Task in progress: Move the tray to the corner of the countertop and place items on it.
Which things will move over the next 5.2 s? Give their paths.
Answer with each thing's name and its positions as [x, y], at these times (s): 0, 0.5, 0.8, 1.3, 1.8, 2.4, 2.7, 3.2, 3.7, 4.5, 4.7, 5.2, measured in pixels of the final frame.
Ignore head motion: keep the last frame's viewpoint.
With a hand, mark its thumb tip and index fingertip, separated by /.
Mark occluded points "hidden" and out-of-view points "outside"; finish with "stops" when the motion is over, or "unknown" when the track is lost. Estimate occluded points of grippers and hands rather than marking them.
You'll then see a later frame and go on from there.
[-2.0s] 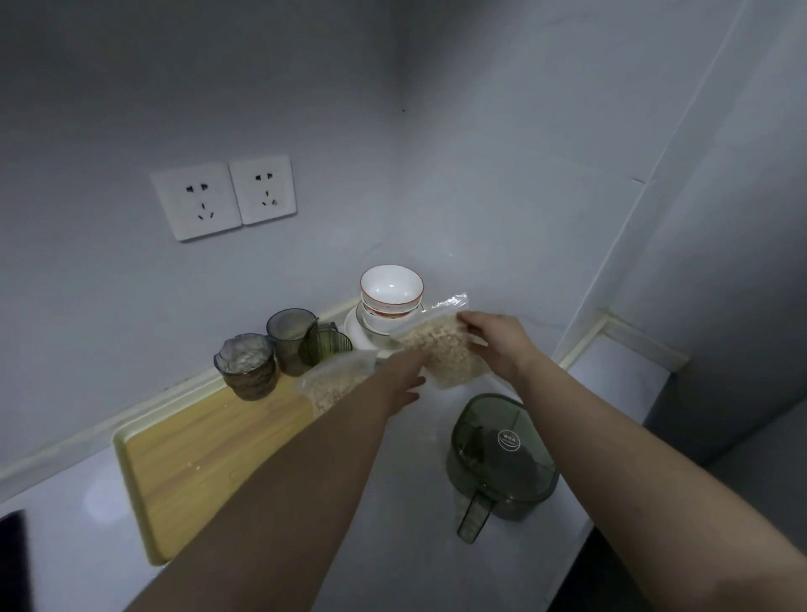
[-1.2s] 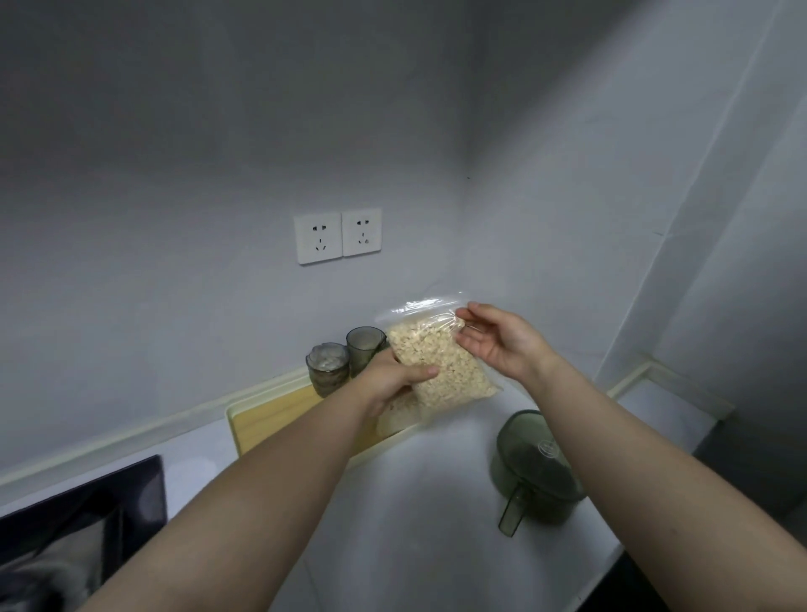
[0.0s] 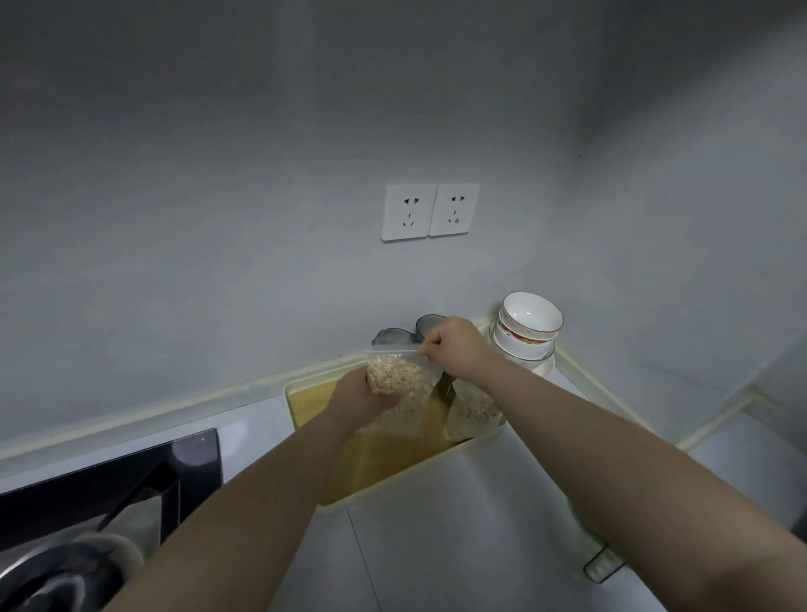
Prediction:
clear zip bag of oats: [400, 389] [420, 379] [424, 379] stops
green lidded container with handle: [593, 536] [593, 536] [593, 536] [593, 536] [625, 498] [615, 500] [577, 497] [492, 489] [403, 457] [357, 407] [350, 402] [346, 402]
left hand: [400, 397]/[389, 380] [403, 370]/[402, 383] [405, 364]/[406, 374] [423, 394]/[431, 406] [578, 514]/[572, 514] [628, 533]/[607, 545] [590, 535]/[574, 542] [486, 499]/[482, 533] [374, 462]/[371, 483] [324, 411]/[326, 418] [314, 404]/[314, 416] [308, 415]/[309, 421]
right hand: [428, 350]/[436, 366] [446, 343]/[447, 356] [450, 341]/[450, 350] [495, 361]/[489, 354] [688, 498]/[682, 478] [682, 556]/[684, 561] [633, 547]/[634, 551] [527, 502]/[528, 511] [440, 458]/[441, 462] [387, 406]/[385, 413] [384, 401]/[380, 407] [384, 404]/[376, 407]

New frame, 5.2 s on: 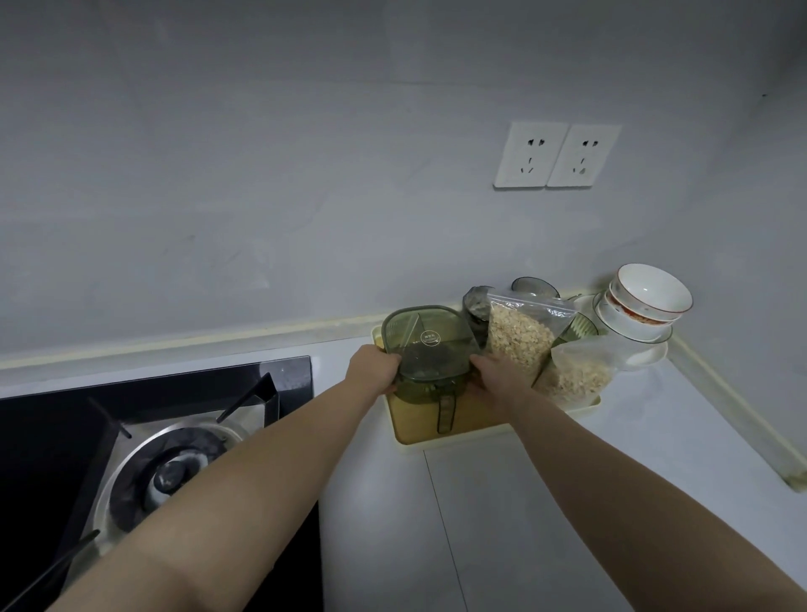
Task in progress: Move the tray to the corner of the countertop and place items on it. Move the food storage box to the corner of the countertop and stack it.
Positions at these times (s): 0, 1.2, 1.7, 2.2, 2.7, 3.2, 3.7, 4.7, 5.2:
left hand: [396, 357]/[396, 363] [393, 348]/[391, 358] [428, 363]/[420, 334] [370, 414]/[356, 339] outside unknown
right hand: [471, 359]/[462, 361] [461, 352]/[457, 363] [486, 359]/[483, 342] [427, 427]/[437, 359] outside unknown

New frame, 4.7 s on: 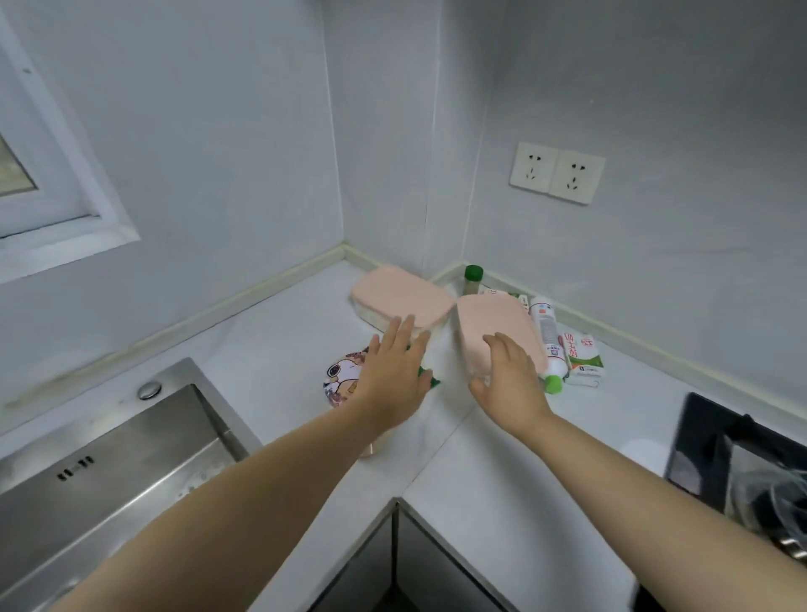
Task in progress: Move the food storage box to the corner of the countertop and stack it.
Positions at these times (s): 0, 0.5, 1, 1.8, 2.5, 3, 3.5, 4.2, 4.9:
food storage box with pink lid: [497, 331] [498, 338] [496, 348] [514, 341] [605, 423] outside hidden hidden hidden
left hand: [426, 363]/[422, 324] [467, 348]/[471, 355] [474, 342]/[459, 351] [486, 335]/[481, 340] [565, 410]/[568, 413] outside unknown
right hand: [473, 375]/[485, 335] [520, 347]/[541, 328] [529, 329]/[531, 335] [546, 328]/[539, 337] [664, 438]/[634, 439] outside unknown

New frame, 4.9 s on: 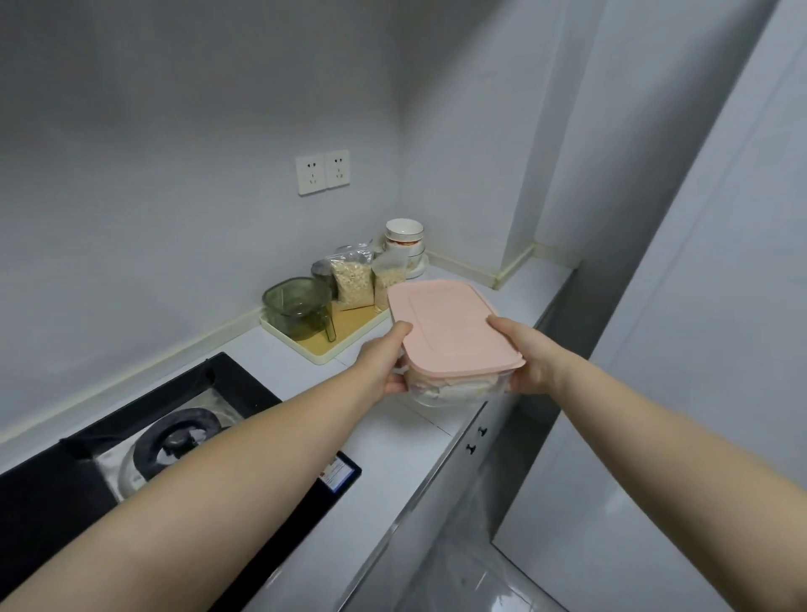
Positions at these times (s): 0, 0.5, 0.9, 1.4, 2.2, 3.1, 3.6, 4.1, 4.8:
food storage box with pink lid: [451, 338] [464, 297] [470, 300] [463, 309] [467, 302] [462, 274] stops
left hand: [411, 328]/[415, 341] [452, 293]/[448, 296] [462, 297]/[455, 302] [453, 309]/[450, 312] [450, 303]/[451, 301] [447, 266]/[443, 275] [447, 259]/[447, 270] [445, 263]/[446, 273] [331, 371]/[323, 343]
right hand: [485, 321]/[475, 338] [506, 296]/[501, 314] [504, 294]/[506, 305] [494, 304]/[497, 316] [490, 321]/[487, 323] [484, 286]/[483, 285] [490, 275]/[486, 273] [486, 272]/[483, 275] [376, 345]/[364, 323]

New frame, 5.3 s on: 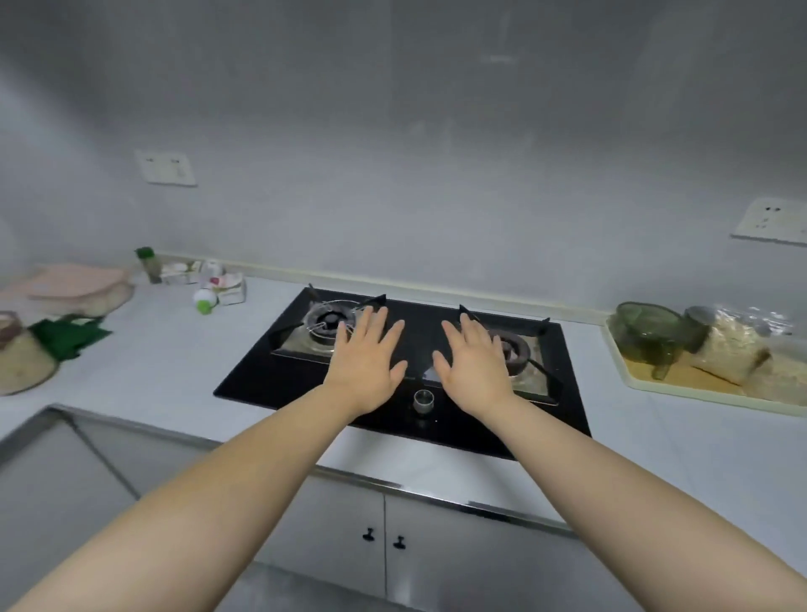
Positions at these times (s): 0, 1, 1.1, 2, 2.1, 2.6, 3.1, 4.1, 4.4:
food storage box with pink lid: hidden [76, 290] [76, 290] [76, 290] [76, 290] [77, 293] [73, 292] [83, 254] [117, 247]
left hand: [405, 357]/[399, 314] [148, 300]/[131, 274] [132, 304]/[116, 277] [48, 289]/[45, 275] [48, 287]/[43, 273] [37, 294]/[30, 307] [38, 300]/[41, 305] [29, 252]/[41, 270] [70, 242]/[79, 254]
right hand: [434, 347]/[446, 314] [175, 284]/[182, 260] [155, 285]/[162, 262] [74, 270]/[97, 263] [80, 274]/[102, 274] [87, 292]/[99, 306] [81, 291]/[91, 301] [88, 243]/[90, 254] [129, 234]/[130, 246]

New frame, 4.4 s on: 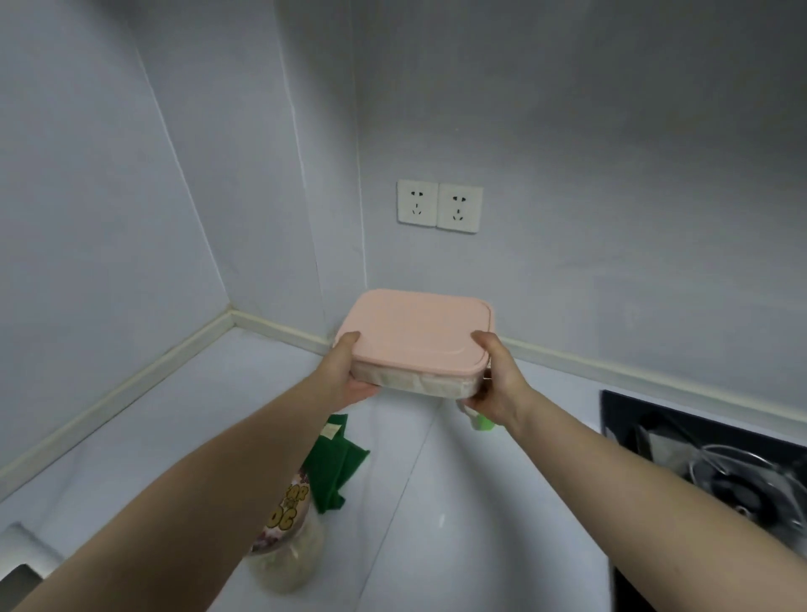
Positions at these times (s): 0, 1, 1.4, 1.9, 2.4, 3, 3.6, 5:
food storage box with pink lid: [417, 339] outside outside hidden hidden hidden hidden hidden
left hand: [368, 336]/[368, 348] outside/[766, 498] outside outside unknown
right hand: [466, 336]/[458, 352] outside outside unknown

